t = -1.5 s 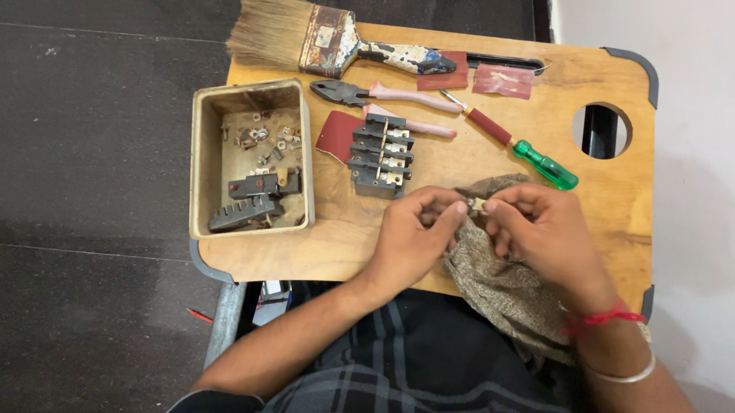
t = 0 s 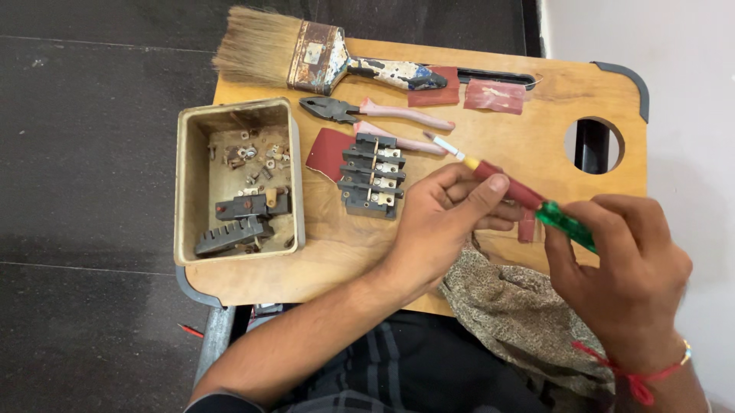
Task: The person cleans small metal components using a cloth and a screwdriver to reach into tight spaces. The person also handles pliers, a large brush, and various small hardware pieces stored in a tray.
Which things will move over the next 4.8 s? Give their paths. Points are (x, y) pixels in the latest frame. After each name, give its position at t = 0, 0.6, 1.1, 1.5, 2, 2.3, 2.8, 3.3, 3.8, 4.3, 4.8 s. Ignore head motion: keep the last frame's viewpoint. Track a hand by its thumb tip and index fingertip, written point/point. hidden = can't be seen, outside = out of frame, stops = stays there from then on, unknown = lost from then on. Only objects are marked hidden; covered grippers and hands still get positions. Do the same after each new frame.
green-handled screwdriver with red sandpaper wrap: (523, 196) (514, 218) (511, 233) (510, 224) (508, 212) (522, 193) (542, 199) (543, 198) (562, 188) (560, 186) (569, 164)
left hand: (496, 178)/(509, 184) (495, 218)/(500, 184) (495, 236)/(505, 191) (483, 216)/(492, 181) (486, 205)/(499, 195) (502, 233)/(496, 216) (512, 223)/(520, 207) (497, 207)/(518, 193) (505, 209)/(508, 196) (503, 198)/(506, 187) (539, 153)/(514, 152)
right hand: (553, 220)/(576, 209) (543, 254)/(537, 237) (532, 265)/(552, 237) (539, 263)/(513, 245) (535, 253)/(524, 227) (555, 241)/(545, 202) (575, 240)/(559, 210) (578, 245)/(557, 204) (557, 209)/(569, 194) (566, 190)/(581, 176) (578, 154)/(593, 163)

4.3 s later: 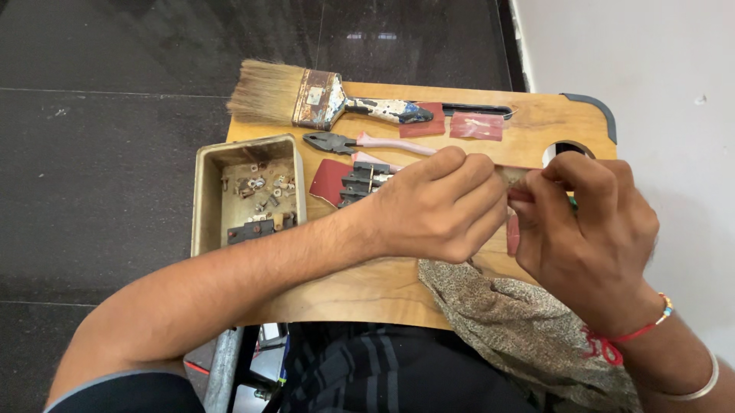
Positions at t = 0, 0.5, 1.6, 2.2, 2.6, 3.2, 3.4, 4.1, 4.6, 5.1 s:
green-handled screwdriver with red sandpaper wrap: (519, 190) (523, 171) (520, 160) (521, 161) (520, 164) (527, 155) (525, 159) (518, 163) stops
left hand: (474, 204)/(476, 194) (498, 163)/(478, 163) (483, 167)/(496, 147) (473, 180)/(491, 155) (476, 174)/(482, 155) (490, 179)/(500, 148) (483, 173)/(493, 149) (477, 156)/(478, 140) (476, 153)/(483, 132) (463, 149)/(461, 132)
right hand: (527, 195)/(536, 182) (532, 164)/(543, 170) (531, 168)/(544, 166) (525, 167)/(541, 160) (521, 172)/(530, 162) (535, 150)/(543, 149) (538, 143)/(540, 148) (526, 153)/(537, 154) (519, 147)/(539, 146) (520, 175)/(538, 143)

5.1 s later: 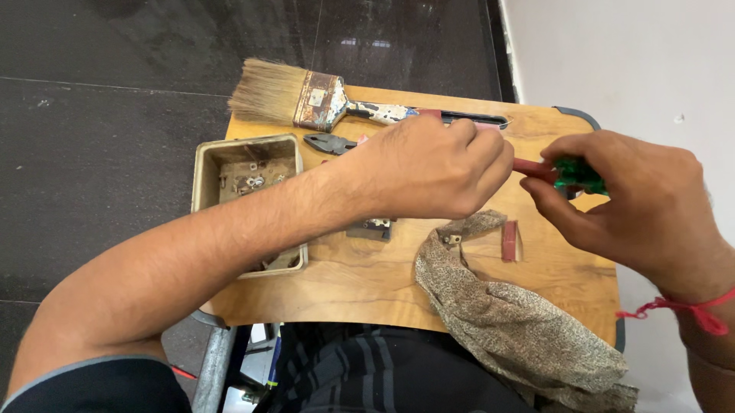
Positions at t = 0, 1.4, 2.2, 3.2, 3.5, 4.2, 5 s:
green-handled screwdriver with red sandpaper wrap: (532, 169) (516, 170) (520, 271) (538, 224) (535, 231) (489, 241) (492, 241)
small metal contact piece: (452, 240) (452, 240) hidden hidden (484, 230) (477, 243) (481, 239)
left hand: (479, 157)/(479, 141) (483, 165)/(469, 148) (489, 242)/(488, 223) (445, 237)/(444, 229) (476, 239)/(470, 237) (476, 241)/(481, 232) (478, 239)/(484, 230)
right hand: (532, 186)/(553, 155) (529, 169)/(547, 167) (525, 254)/(511, 277) (547, 221)/(538, 225) (543, 234)/(535, 236) (492, 251)/(489, 249) (493, 246)/(494, 250)

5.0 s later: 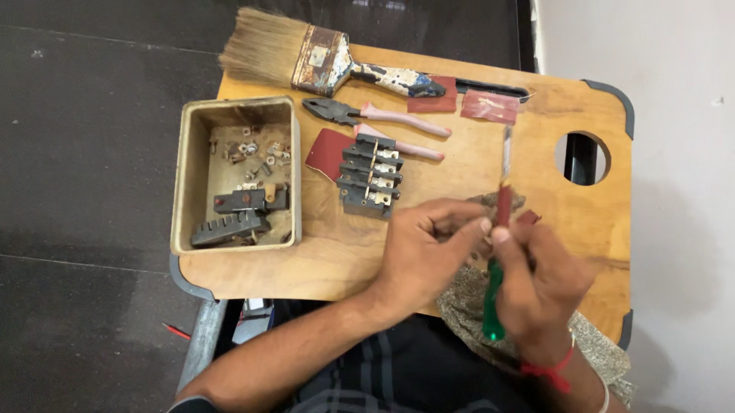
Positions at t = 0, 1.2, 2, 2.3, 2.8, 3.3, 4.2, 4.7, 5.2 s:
green-handled screwdriver with red sandpaper wrap: (501, 227) (523, 227) (513, 223) (516, 229) (505, 219) (515, 215) (522, 215) (523, 223) (506, 232)
small metal contact piece: (488, 225) (511, 206) (500, 216) (506, 216) hidden hidden hidden hidden (520, 206)
left hand: (485, 225)/(492, 215) (494, 214)/(502, 203) (492, 214)/(502, 198) (498, 233)/(509, 216) (490, 220)/(501, 214) (493, 215)/(504, 211) (495, 205)/(500, 206) (499, 218)/(506, 224) (491, 212)/(504, 208)
right hand: (501, 233)/(502, 237) (531, 233)/(523, 233) (512, 227)/(518, 218) (520, 234)/(520, 228) (506, 235)/(514, 215) (513, 226)/(525, 209) (519, 224)/(538, 190) (528, 233)/(543, 222) (513, 234)/(527, 227)

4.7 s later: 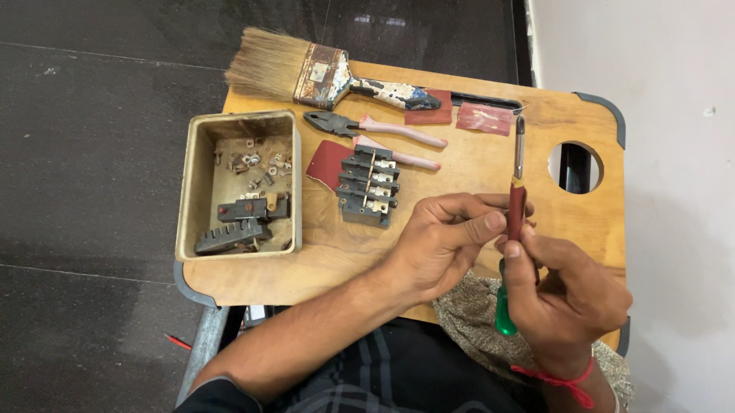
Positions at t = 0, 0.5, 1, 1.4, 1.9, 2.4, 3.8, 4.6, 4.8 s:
green-handled screwdriver with red sandpaper wrap: (514, 226) (498, 235) (506, 230) (520, 216) (521, 216) (525, 221) (529, 231) (540, 250) (532, 246)
small metal contact piece: hidden (512, 211) (499, 215) (508, 217) (509, 211) (514, 219) (517, 224) (520, 225) (514, 225)
left hand: (492, 222)/(498, 227) (485, 216)/(497, 213) (489, 219)/(497, 217) (489, 216)/(499, 221) (487, 212)/(499, 220) (493, 222)/(505, 222) (506, 233)/(505, 233) (502, 247)/(506, 227) (496, 239)/(502, 218)
right hand: (519, 236)/(533, 225) (505, 237)/(518, 230) (508, 237)/(524, 233) (510, 235)/(527, 226) (514, 230)/(528, 223) (519, 236)/(532, 230) (522, 248)/(541, 244) (544, 261)/(561, 252) (535, 253)/(553, 249)

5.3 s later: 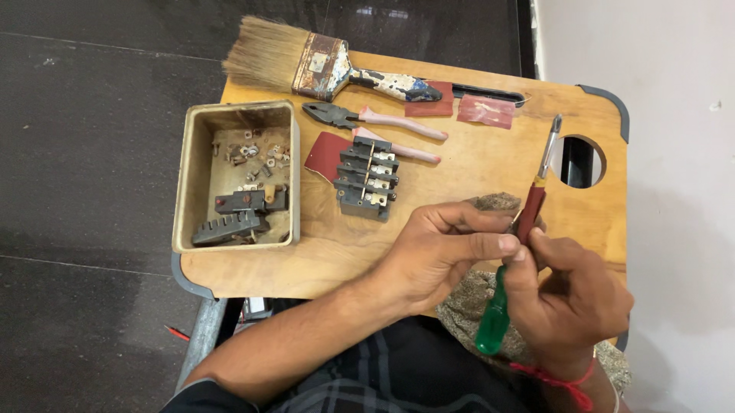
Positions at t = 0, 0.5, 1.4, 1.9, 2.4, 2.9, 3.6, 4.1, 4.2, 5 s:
green-handled screwdriver with red sandpaper wrap: (524, 231) (516, 224) (497, 219) (515, 212) (510, 204) (508, 205) (551, 223) (509, 217) (499, 219) (499, 222)
small metal contact piece: (514, 221) (506, 217) hidden hidden hidden hidden (507, 202) hidden hidden hidden
left hand: (500, 245)/(506, 230) (494, 228)/(500, 223) (491, 193)/(503, 196) (500, 200)/(511, 201) (491, 189)/(504, 194) (491, 181)/(506, 190) (485, 187)/(504, 192) (494, 198)/(507, 200) (490, 193)/(502, 201) (487, 194)/(497, 198)
right hand: (520, 241)/(542, 238) (514, 238)/(531, 232) (496, 237)/(512, 223) (511, 227)/(528, 217) (501, 219)/(516, 210) (503, 217)/(517, 208) (567, 224)/(566, 220) (505, 221)/(519, 219) (501, 226)/(515, 221) (499, 229)/(515, 221)

